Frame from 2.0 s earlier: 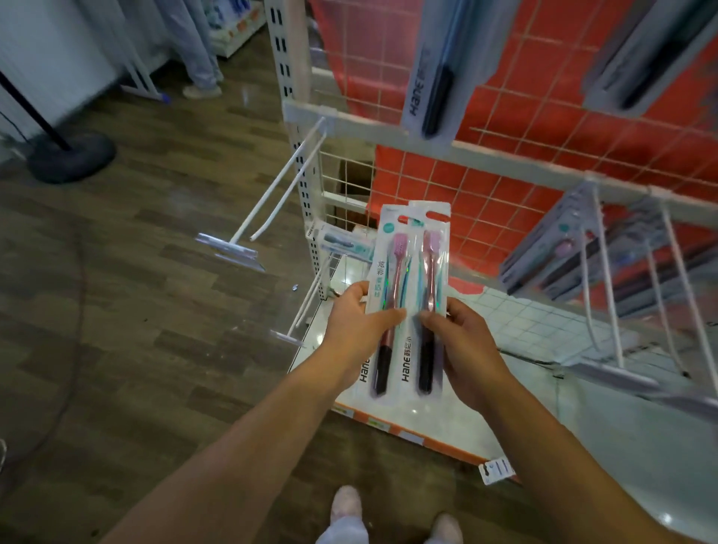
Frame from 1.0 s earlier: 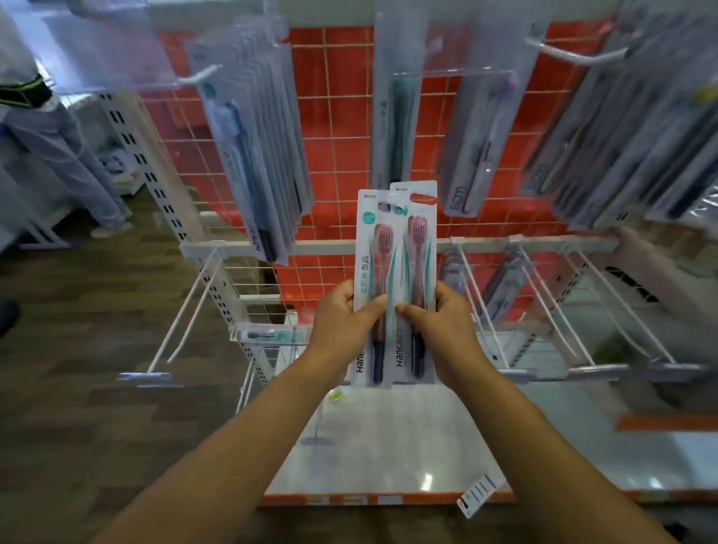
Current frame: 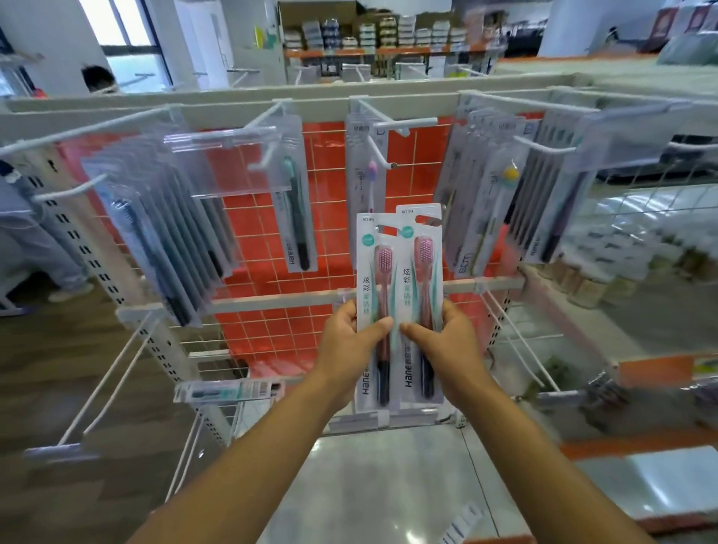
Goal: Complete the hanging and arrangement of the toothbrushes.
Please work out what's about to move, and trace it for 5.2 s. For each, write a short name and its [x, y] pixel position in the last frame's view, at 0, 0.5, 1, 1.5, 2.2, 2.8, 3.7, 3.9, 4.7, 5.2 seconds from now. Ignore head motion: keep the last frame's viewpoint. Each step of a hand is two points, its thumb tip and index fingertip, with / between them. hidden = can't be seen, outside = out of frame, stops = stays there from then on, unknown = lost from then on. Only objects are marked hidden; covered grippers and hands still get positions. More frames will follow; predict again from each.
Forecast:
pink toothbrush pack: [381, 311] [363, 328] [356, 367] [356, 463] [384, 493] [373, 445] [359, 446] [356, 428] [353, 373] [352, 372]
pink toothbrush pack: [422, 303] [418, 319] [415, 369] [415, 509] [421, 510] [402, 463] [389, 458] [390, 447] [392, 431] [387, 439]
left hand: [388, 321]/[387, 298] [371, 332]/[369, 318] [360, 372]/[365, 360] [353, 464]/[365, 452] [384, 489]/[390, 485] [373, 442]/[379, 439] [356, 437]/[363, 432] [354, 423]/[359, 412] [351, 359]/[359, 372] [335, 379]/[332, 372]
right hand: [400, 324]/[408, 299] [405, 339]/[395, 305] [401, 381]/[397, 354] [405, 485]/[393, 463] [409, 516]/[405, 490] [394, 447]/[394, 440] [379, 449]/[380, 443] [381, 440]/[380, 432] [383, 422]/[384, 415] [380, 430]/[377, 429]

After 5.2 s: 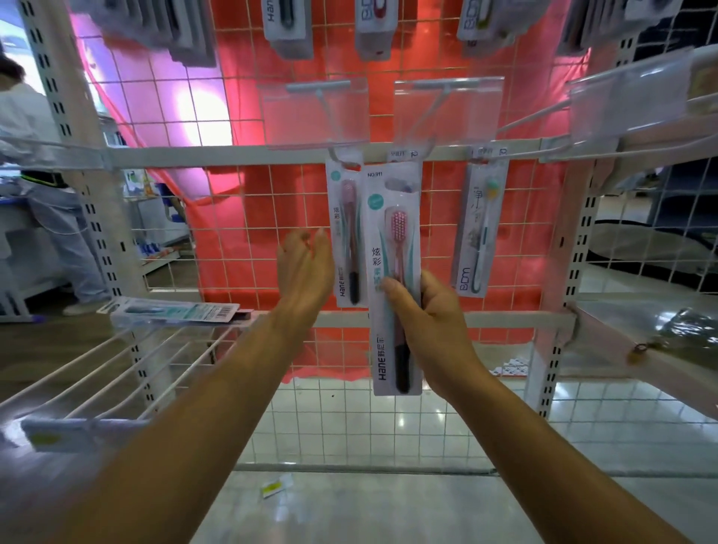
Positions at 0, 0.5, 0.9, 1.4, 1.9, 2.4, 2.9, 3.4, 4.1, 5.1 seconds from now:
pink toothbrush pack: [395, 278] [363, 267] [357, 252] [355, 253] [354, 241] [358, 225] [365, 229] [385, 281] stops
left hand: [317, 224]/[317, 234] [311, 243]/[340, 254] [311, 227]/[327, 242] [312, 226]/[326, 243] [324, 226]/[334, 235] [285, 263]/[288, 259] [262, 297]/[268, 293] [188, 318]/[201, 321] [161, 330]/[161, 328] [166, 325]/[156, 338]
right hand: [383, 277]/[378, 279] [344, 264]/[331, 273] [331, 241]/[326, 256] [331, 237]/[331, 252] [332, 229]/[341, 253] [342, 223]/[352, 245] [336, 296]/[358, 309] [254, 322]/[258, 332] [210, 310]/[221, 302] [194, 327]/[202, 295]

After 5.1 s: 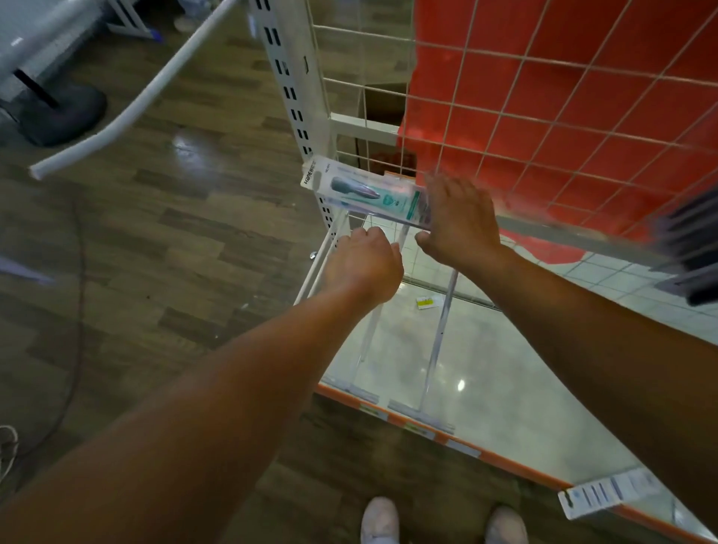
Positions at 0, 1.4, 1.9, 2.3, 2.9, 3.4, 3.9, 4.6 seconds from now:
pink toothbrush pack: hidden [404, 252] [453, 290] [691, 400] hidden hidden hidden hidden
green toothbrush pack: [381, 196] [430, 182] [652, 189] hidden hidden hidden hidden hidden
left hand: [394, 240]/[375, 238] [421, 251]/[426, 230] [508, 303]/[518, 259] outside unknown
right hand: [418, 232]/[424, 180] [434, 287]/[421, 261] [548, 440]/[544, 319] outside unknown

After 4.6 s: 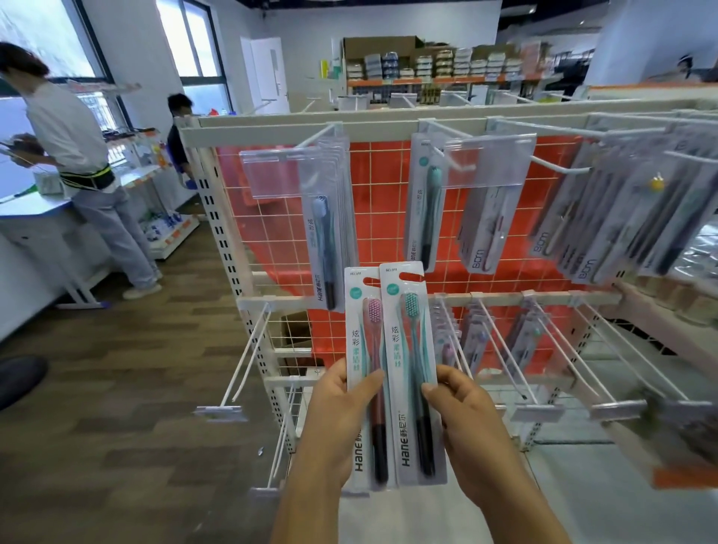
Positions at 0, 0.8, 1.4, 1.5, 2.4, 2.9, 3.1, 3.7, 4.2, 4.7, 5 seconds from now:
pink toothbrush pack: [369, 378] [389, 342] [420, 304] [422, 296] [403, 273] [394, 276] [393, 277] [399, 237] [405, 241] [423, 255] [452, 268]
green toothbrush pack: [413, 374] [430, 345] [461, 307] [463, 299] [469, 255] [461, 250] [456, 252] [435, 215] [429, 208] [427, 206] [425, 204]
left hand: [383, 370]/[386, 359] [392, 341]/[401, 332] [426, 305]/[432, 296] [428, 298]/[432, 289] [417, 270]/[414, 264] [401, 275]/[403, 266] [400, 276]/[403, 266] [409, 233]/[412, 235] [413, 240]/[412, 234] [418, 248]/[432, 246] [441, 266]/[461, 265]
right hand: [419, 383]/[406, 371] [442, 346]/[424, 339] [467, 307]/[456, 301] [467, 300]/[459, 291] [475, 274]/[465, 264] [468, 267]/[457, 259] [463, 267]/[454, 257] [434, 206]/[422, 228] [441, 214]/[431, 233] [458, 236]/[435, 242] [463, 263]/[446, 265]

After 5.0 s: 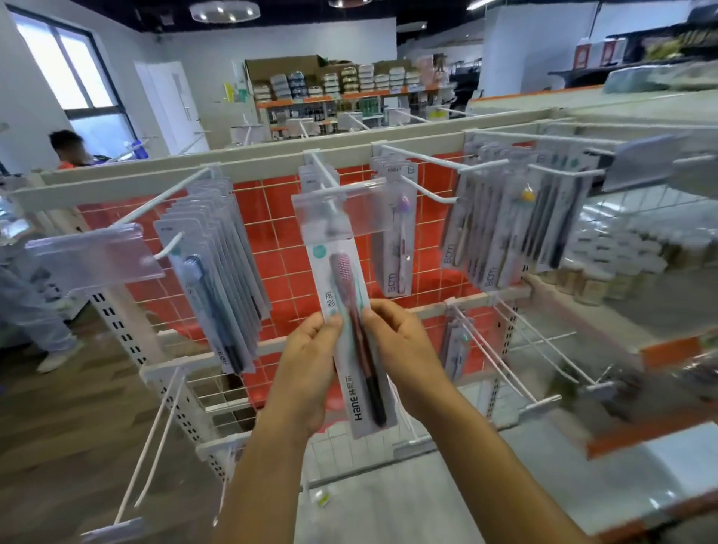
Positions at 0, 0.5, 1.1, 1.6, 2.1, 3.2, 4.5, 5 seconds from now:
pink toothbrush pack: [350, 314] [458, 313] [466, 311] [542, 306] [613, 302] [591, 409] [504, 450] [481, 479]
left hand: [338, 313]/[359, 309] [446, 303]/[459, 296] [452, 306]/[459, 301] [527, 303]/[524, 297] [596, 298]/[597, 295] [571, 409]/[581, 407] [491, 453]/[499, 462] [479, 483]/[479, 476]
right hand: [359, 308]/[344, 312] [465, 294]/[443, 298] [473, 298]/[454, 302] [547, 293]/[538, 294] [618, 289]/[603, 296] [601, 402]/[584, 396] [510, 454]/[495, 449] [487, 472]/[474, 464]

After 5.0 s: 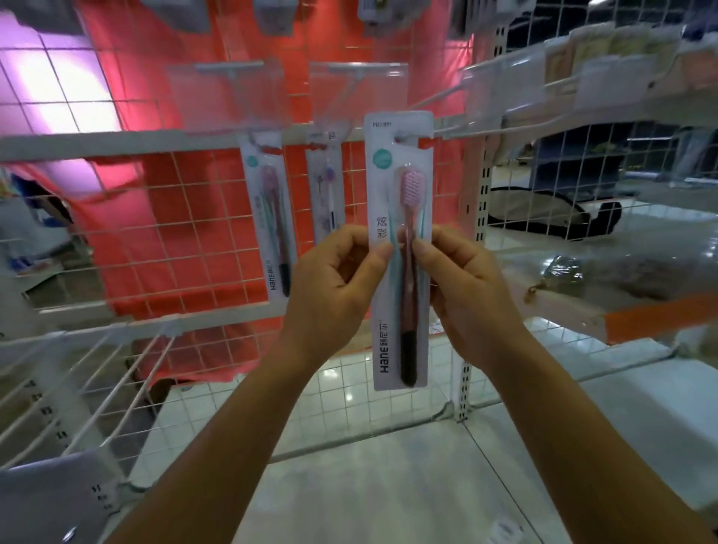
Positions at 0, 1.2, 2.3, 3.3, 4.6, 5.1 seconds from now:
pink toothbrush pack: [399, 252] [283, 244] [278, 241] [273, 219] hidden hidden
left hand: [391, 237]/[396, 248] [262, 218]/[274, 220] [260, 215]/[271, 220] [272, 283]/[269, 288] [449, 500]/[441, 491] outside
right hand: [412, 237]/[389, 230] [298, 235]/[285, 235] [308, 243]/[302, 236] [349, 329]/[342, 336] [466, 508]/[462, 504] outside/[465, 540]

